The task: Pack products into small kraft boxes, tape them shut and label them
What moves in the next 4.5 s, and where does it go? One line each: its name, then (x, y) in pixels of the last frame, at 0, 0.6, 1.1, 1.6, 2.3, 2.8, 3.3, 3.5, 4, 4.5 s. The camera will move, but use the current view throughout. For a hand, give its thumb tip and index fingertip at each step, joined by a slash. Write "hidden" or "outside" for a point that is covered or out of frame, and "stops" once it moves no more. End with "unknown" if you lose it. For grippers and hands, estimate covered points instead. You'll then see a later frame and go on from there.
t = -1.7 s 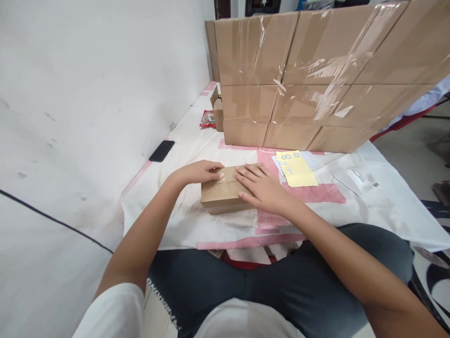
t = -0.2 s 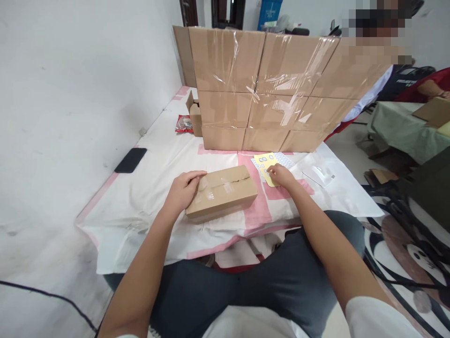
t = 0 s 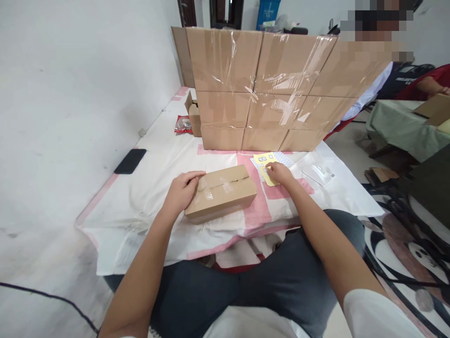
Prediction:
small blue-bordered label: hidden hidden hidden hidden hidden (268, 173) (257, 192) (253, 196) (252, 193) hidden
right hand: (268, 170)/(266, 169) (269, 175)/(265, 171) (269, 173)/(264, 170) (265, 169)/(263, 170) (266, 170)/(266, 172) (268, 174)/(269, 172) (257, 200)/(256, 196) (255, 201)/(253, 199) (253, 199)/(252, 197) (245, 195)/(243, 180)

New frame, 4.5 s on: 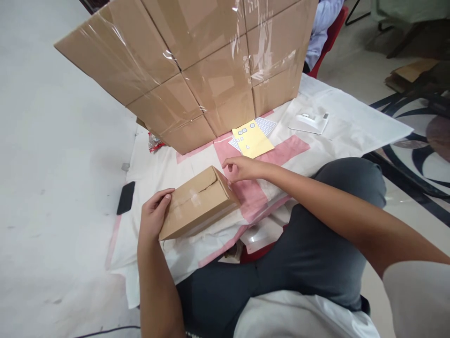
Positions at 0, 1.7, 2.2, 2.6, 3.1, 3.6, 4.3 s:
small kraft box: (198, 203) hidden hidden hidden hidden hidden (325, 19)
small kraft box: (151, 128) (151, 128) (151, 128) (149, 121) (131, 157) (210, 169) (195, 180)
red snack packet: (155, 142) (155, 142) (155, 142) (152, 138) (130, 184) (180, 239) (207, 180)

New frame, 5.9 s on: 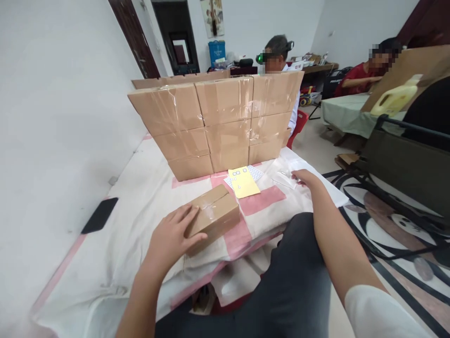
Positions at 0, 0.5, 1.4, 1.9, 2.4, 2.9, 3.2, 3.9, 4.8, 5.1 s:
small kraft box: (210, 215) (206, 216) (204, 217) (204, 217) (194, 221) (196, 225) (200, 222) (202, 218) (189, 209) (190, 207)
strip of clear tape: hidden hidden hidden hidden (214, 239) (185, 220) (201, 214) (200, 215) (190, 205) (192, 203)
left hand: (202, 230)/(197, 208) (206, 234)/(201, 211) (206, 233)/(201, 212) (205, 233)/(200, 212) (218, 244)/(212, 226) (178, 223)/(177, 232) (198, 215)/(191, 214) (203, 237)/(192, 199) (183, 225)/(171, 200) (185, 222)/(172, 199)
right hand: (291, 174)/(292, 178) (283, 174)/(287, 176) (288, 186)/(290, 183) unknown

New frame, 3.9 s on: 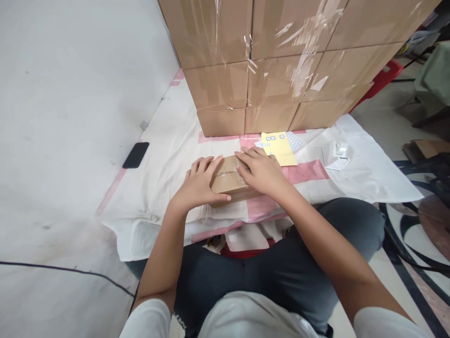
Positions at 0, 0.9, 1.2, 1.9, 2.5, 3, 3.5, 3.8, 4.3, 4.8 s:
small kraft box: (231, 178) (216, 166) (218, 164) (216, 165) (211, 163) (211, 163) (211, 163) (211, 163) (218, 163) (215, 170)
yellow label sheet: (279, 148) (279, 152) (278, 154) (279, 161) (280, 174) (269, 199) (283, 195) (281, 149) stops
small blue-bordered label: (269, 139) (269, 139) (269, 139) (270, 146) (271, 155) (252, 182) (243, 175) (236, 169) (260, 148) (243, 163)
strip of clear tape: (229, 175) (217, 163) (221, 161) (219, 154) (216, 154) (216, 154) (216, 154) (216, 154) (218, 157) (215, 165)
left hand: (230, 197)/(222, 157) (210, 180)/(199, 153) (212, 179)/(201, 153) (213, 177)/(202, 155) (261, 189)/(253, 169) (245, 180)/(247, 181) (237, 175)/(240, 178) (228, 169)/(232, 174) (210, 163)/(204, 155) (202, 169)/(199, 155)
right hand: (239, 165)/(235, 153) (275, 147)/(288, 134) (277, 153)/(289, 139) unknown

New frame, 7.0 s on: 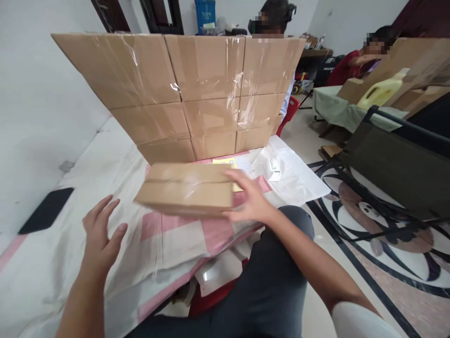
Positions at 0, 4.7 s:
left hand: (126, 221)/(122, 196) (124, 150)/(116, 144)
right hand: (227, 213)/(227, 173) (153, 125)/(158, 115)

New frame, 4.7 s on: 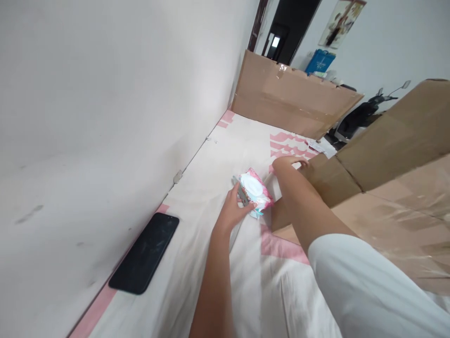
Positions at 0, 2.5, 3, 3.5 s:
small kraft box: (299, 183) outside outside outside
pink and white wipes pack: (253, 192) hidden outside outside
right hand: (273, 170)/(284, 161) outside unknown

